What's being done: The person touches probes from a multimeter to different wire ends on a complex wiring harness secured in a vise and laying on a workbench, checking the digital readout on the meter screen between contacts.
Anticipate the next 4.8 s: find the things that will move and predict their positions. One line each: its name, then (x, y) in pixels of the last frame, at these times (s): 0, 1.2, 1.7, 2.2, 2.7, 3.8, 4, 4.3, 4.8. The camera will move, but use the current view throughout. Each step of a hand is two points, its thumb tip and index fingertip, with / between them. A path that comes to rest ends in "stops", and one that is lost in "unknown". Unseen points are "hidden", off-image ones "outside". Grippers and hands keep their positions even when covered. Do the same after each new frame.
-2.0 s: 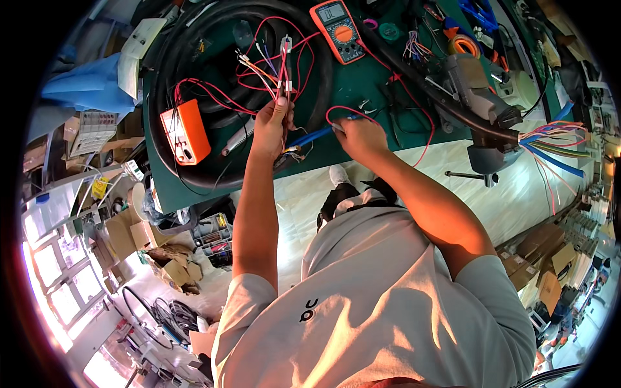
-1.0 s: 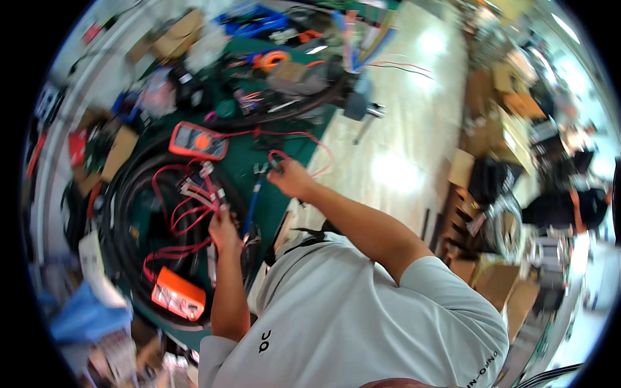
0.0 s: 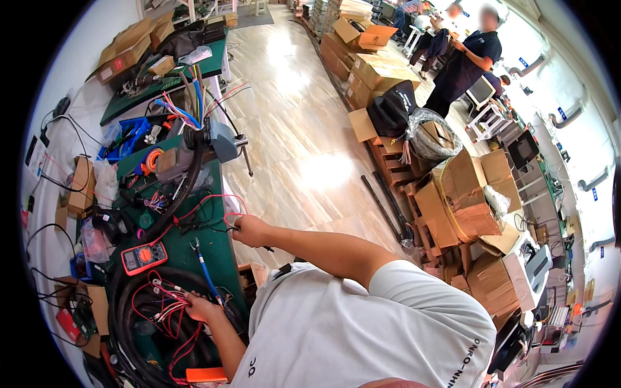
bundle of multicolored harness wire ends: (175, 296) (175, 314) (173, 301) (174, 298) (174, 291) (178, 289) (185, 329) (208, 347) (184, 277)
red multimeter probe: (242, 230) (207, 270) (181, 278) (183, 275) (188, 274) (186, 276) (193, 267) (197, 265) (206, 259)
black multimeter probe: (237, 228) (204, 271) (178, 279) (181, 276) (186, 276) (183, 276) (191, 268) (195, 266) (203, 260)
left hand: (184, 293)/(190, 292) (186, 304)/(195, 302) (185, 303)/(197, 293) (187, 298)/(196, 289) (194, 291)/(190, 293) (198, 291)/(200, 292) (196, 314)/(201, 310) (206, 334)/(211, 330) (206, 286)/(208, 290)
right hand: (233, 233)/(239, 234) (204, 282)/(210, 277) (180, 292)/(186, 288) (183, 288)/(186, 288) (189, 283)/(190, 280) (183, 286)/(193, 287) (190, 278)/(198, 277) (196, 275)/(204, 269) (202, 266)/(203, 268)

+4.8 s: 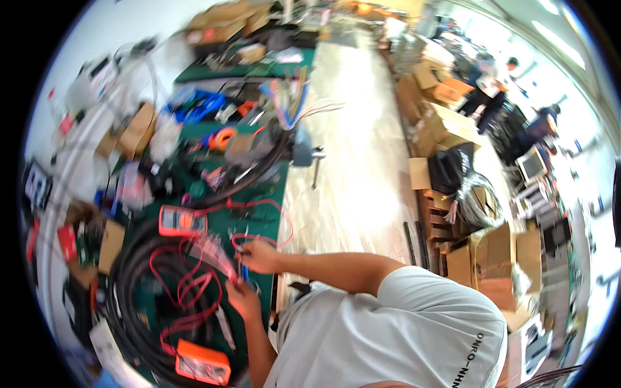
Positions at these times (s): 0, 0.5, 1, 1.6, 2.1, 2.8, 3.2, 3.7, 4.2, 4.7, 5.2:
bundle of multicolored harness wire ends: (219, 260) (247, 253) (277, 272) (222, 334) (266, 319) (271, 297) (270, 298) (228, 334) (217, 334) (205, 319) (192, 315)
red multimeter probe: (248, 252) (285, 227) (302, 225) (305, 239) (305, 244) (306, 235) (323, 227) (322, 233) (322, 232) (305, 235) (235, 287)
black multimeter probe: (244, 252) (282, 224) (300, 227) (305, 242) (306, 246) (306, 237) (325, 231) (322, 235) (323, 235) (305, 238) (238, 292)
left hand: (240, 277)/(238, 281) (258, 275)/(254, 274) (274, 282)/(267, 281) (225, 323)/(239, 319) (272, 306)/(275, 309) (286, 281)/(282, 287) (288, 289)/(283, 293) (212, 338)/(232, 335) (195, 334)/(213, 336) (187, 312)/(203, 317) (183, 308)/(201, 311)
right hand: (242, 257)/(241, 259) (275, 227)/(271, 221) (294, 229)/(287, 221) (298, 242)/(292, 243) (297, 247)/(292, 248) (300, 240)/(295, 244) (318, 234)/(313, 237) (316, 238)/(309, 240) (316, 237)/(310, 240) (297, 240)/(293, 243) (236, 304)/(232, 290)

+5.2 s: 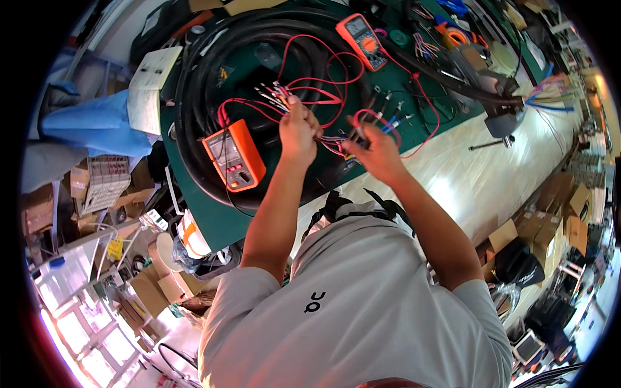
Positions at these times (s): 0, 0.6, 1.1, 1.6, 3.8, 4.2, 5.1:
orange insulation tester: (234, 156) (234, 156) (234, 156) (240, 158) hidden (302, 69) (316, 96)
bundle of multicolored harness wire ends: (291, 109) (284, 109) (289, 116) (292, 114) (283, 122) (294, 129) (292, 133)
red multimeter probe: (361, 133) (328, 134) (324, 142) (324, 141) (316, 143) stops
black multimeter probe: (358, 139) (326, 137) (322, 144) (322, 143) (313, 144) stops
left hand: (292, 95)/(305, 115) (288, 100)/(302, 124) (262, 131)/(246, 132) (243, 155)/(240, 154) unknown
right hand: (345, 145)/(353, 132) (319, 145)/(327, 140) (316, 144)/(324, 143) (315, 141)/(325, 140) (311, 147)/(318, 144) stops

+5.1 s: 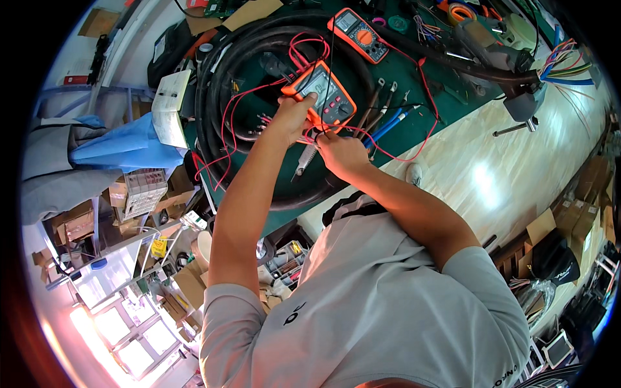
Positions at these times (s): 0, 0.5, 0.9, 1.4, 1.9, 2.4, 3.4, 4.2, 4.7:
orange insulation tester: (321, 97) (324, 100) (322, 97) (327, 102) (325, 106) (324, 103) (320, 98) (329, 104) (329, 107)
bundle of multicolored harness wire ends: (301, 137) (308, 126) (301, 122) (300, 119) (320, 128) (323, 128) (326, 107) (295, 137) (302, 132)
red multimeter probe: (322, 142) (327, 132) (324, 128) (324, 124) (403, 127) (354, 89) (361, 93) (351, 81) (351, 87)
black multimeter probe: (318, 143) (323, 133) (321, 129) (321, 125) (407, 137) hidden hidden hidden hidden
left hand: (316, 93)/(313, 93) (310, 108)/(288, 111) (305, 91)/(284, 85) (301, 99)/(265, 95) (305, 101)/(266, 93) (297, 108)/(284, 93) (366, 138)/(332, 112) (314, 138)/(282, 139) (313, 126)/(323, 127)
right hand: (324, 148)/(326, 145) (324, 139)/(329, 136) (329, 139)/(331, 135) (328, 141)/(330, 135) (390, 138)/(401, 135) (338, 102)/(351, 88) (344, 106)/(349, 95) (335, 102)/(332, 93) (337, 102)/(336, 99)

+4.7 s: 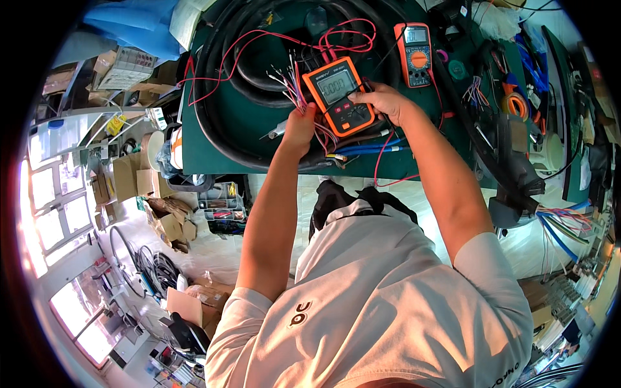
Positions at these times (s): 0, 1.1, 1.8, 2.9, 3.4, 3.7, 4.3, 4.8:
orange insulation tester: (339, 97) (341, 95) (341, 95) (345, 93) (349, 93) stops
bundle of multicolored harness wire ends: (299, 100) (309, 95) (307, 101) (313, 86) (315, 89) (319, 96) (316, 103) (316, 103)
red multimeter probe: (372, 92) (389, 93) (422, 113) (378, 82) (380, 80) (377, 76) (428, 90) (448, 158)
black multimeter probe: hidden (391, 96) (425, 123) (377, 87) (381, 85) (379, 80) (428, 100) (456, 169)
left hand: (313, 102)/(321, 107) (320, 99)/(305, 99) (314, 100)/(296, 86) (320, 98)/(309, 77) (322, 102)/(316, 84) (326, 103)/(317, 89) (318, 109)/(311, 102) (339, 118)/(332, 122)
right hand: (350, 97)/(350, 92) (374, 93)/(378, 104) (411, 118)/(406, 123) (356, 91)/(358, 86) (364, 92)/(361, 84) (363, 87)/(360, 79) (413, 98)/(407, 100) (450, 151)/(439, 157)

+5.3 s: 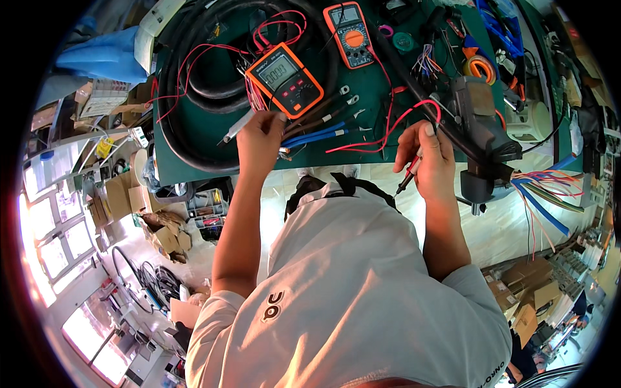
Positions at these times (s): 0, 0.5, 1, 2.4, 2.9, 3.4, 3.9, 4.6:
red multimeter probe: (409, 175) (404, 209) (336, 280) (250, 232) (258, 162) (264, 141) (253, 141) (255, 141)
black multimeter probe: (435, 136) (439, 184) (353, 282) (489, 246) (500, 242) (508, 249) (562, 246) (586, 230)
left hand: (284, 118)/(280, 120) (361, 205)/(361, 197) (337, 286)/(336, 274) (260, 231)/(263, 225) (265, 161)/(263, 155) (272, 141)/(269, 138) (268, 139)/(263, 132) (267, 139)/(263, 134)
right hand: (430, 123)/(404, 140) (430, 188)/(402, 192) (337, 275)/(340, 272) (505, 242)/(496, 237) (510, 237)/(504, 233) (520, 246)/(513, 243) (566, 262)/(563, 248) (593, 246)/(589, 234)

